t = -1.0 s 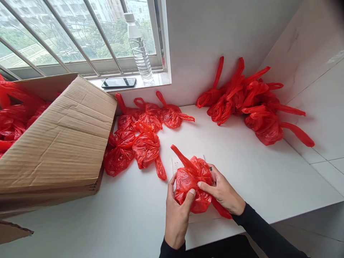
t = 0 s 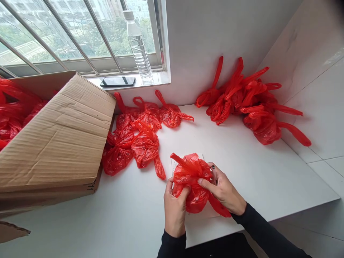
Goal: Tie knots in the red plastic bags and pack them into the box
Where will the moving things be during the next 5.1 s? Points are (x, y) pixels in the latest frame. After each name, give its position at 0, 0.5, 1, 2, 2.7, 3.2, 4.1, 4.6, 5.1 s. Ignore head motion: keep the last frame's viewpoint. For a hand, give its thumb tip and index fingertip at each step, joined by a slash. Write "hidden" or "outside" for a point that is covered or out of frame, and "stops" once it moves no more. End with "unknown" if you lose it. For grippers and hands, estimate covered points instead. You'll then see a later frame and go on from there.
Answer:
left hand: (190, 182)/(182, 175) (192, 184)/(190, 175) (193, 184)/(191, 178) (189, 180)/(185, 172) (190, 181)/(182, 170) (200, 189)/(188, 172) (194, 187)/(190, 174) (191, 185)/(192, 178) (190, 185)/(185, 174)
right hand: (200, 178)/(199, 172) (201, 176)/(201, 175) (202, 175)/(199, 172) (200, 177)/(195, 164) (205, 180)/(197, 175) (204, 179)/(197, 173) (201, 178)/(200, 181) (202, 177)/(197, 177) (200, 183)/(193, 179)

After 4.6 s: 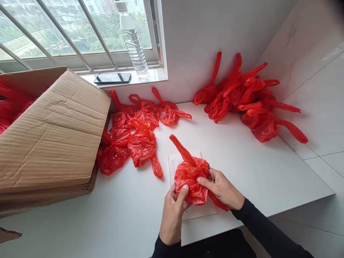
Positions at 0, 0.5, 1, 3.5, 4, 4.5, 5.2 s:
red plastic bag: (192, 181) (188, 181) (181, 191) (163, 137) stops
red plastic bag: (218, 108) (218, 108) (218, 108) hidden (217, 119) (222, 126) (213, 160)
black pen: (210, 169) (205, 172) (207, 180) hidden (234, 120) (238, 134) (239, 168)
left hand: (187, 184)/(189, 177) (187, 184)/(182, 173) (176, 185)/(176, 177) (160, 175)/(162, 169) (160, 175)/(163, 169) (160, 175)/(163, 169) (178, 174)/(181, 166)
right hand: (199, 176)/(194, 176) (197, 182)/(190, 178) (197, 193)/(191, 186) unknown

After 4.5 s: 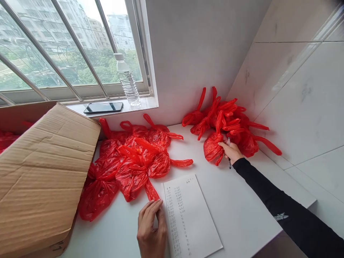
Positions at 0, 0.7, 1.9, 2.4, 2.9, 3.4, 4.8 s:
red plastic bag: (214, 148) (214, 189) (212, 242) (207, 239) (211, 249) (210, 247) (204, 247)
black pen: (230, 153) (238, 192) (225, 212) (224, 211) (228, 223) (227, 224) (216, 218)
left hand: (159, 210)/(162, 202) (180, 207)/(182, 196) (194, 218)/(191, 204) (191, 214)/(189, 204) (197, 216)/(202, 213) (195, 217)/(199, 210) (187, 214)/(191, 208)
right hand: (218, 144)/(220, 146) (219, 178)/(213, 173) (202, 208)/(198, 206) (205, 193)/(202, 203) (201, 196)/(212, 213) (202, 194)/(208, 209) (197, 207)/(196, 213)

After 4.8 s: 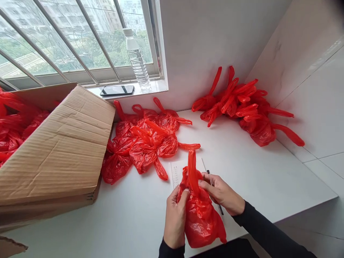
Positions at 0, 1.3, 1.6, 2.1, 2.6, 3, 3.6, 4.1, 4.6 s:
red plastic bag: (200, 210) (197, 205) (197, 205) (198, 200) (198, 198) (197, 196) (195, 191) (195, 191) (193, 194)
left hand: (189, 187)/(193, 183) (191, 191)/(191, 182) (190, 190)/(189, 181) (191, 194)/(188, 184) (192, 192)/(189, 179) (192, 193)/(190, 181) (190, 190)/(190, 179) (186, 187)/(186, 178) (186, 189)/(184, 179)

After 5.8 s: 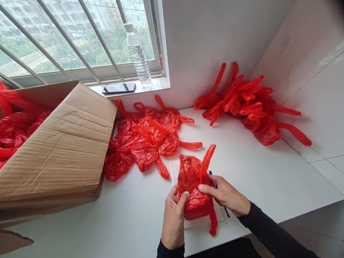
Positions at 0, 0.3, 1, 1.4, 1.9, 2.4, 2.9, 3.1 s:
black pen: (220, 194) (234, 184) (218, 192) (212, 188) (219, 194) stops
left hand: (190, 189)/(187, 176) (184, 188)/(180, 175) (194, 193)/(185, 175) (190, 193)/(185, 178) (189, 193)/(183, 177) (184, 191)/(185, 179) (188, 193)/(183, 180) (182, 189)/(183, 180)
right hand: (201, 186)/(193, 184) (212, 169)/(210, 173) (199, 177)/(197, 184) (198, 194)/(191, 187) (200, 187)/(193, 181) (202, 186)/(194, 181) stops

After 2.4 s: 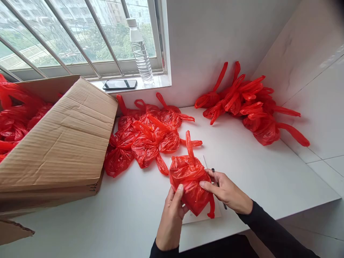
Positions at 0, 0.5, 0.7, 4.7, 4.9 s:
red plastic bag: (190, 183) (191, 184) (191, 183) (115, 201) (115, 201)
black pen: (219, 189) (220, 189) (220, 189) (225, 122) (225, 125)
right hand: (202, 182)/(193, 177) (202, 183)/(194, 178) (202, 183)/(194, 177) (216, 108)/(216, 110) (216, 111)/(216, 114)

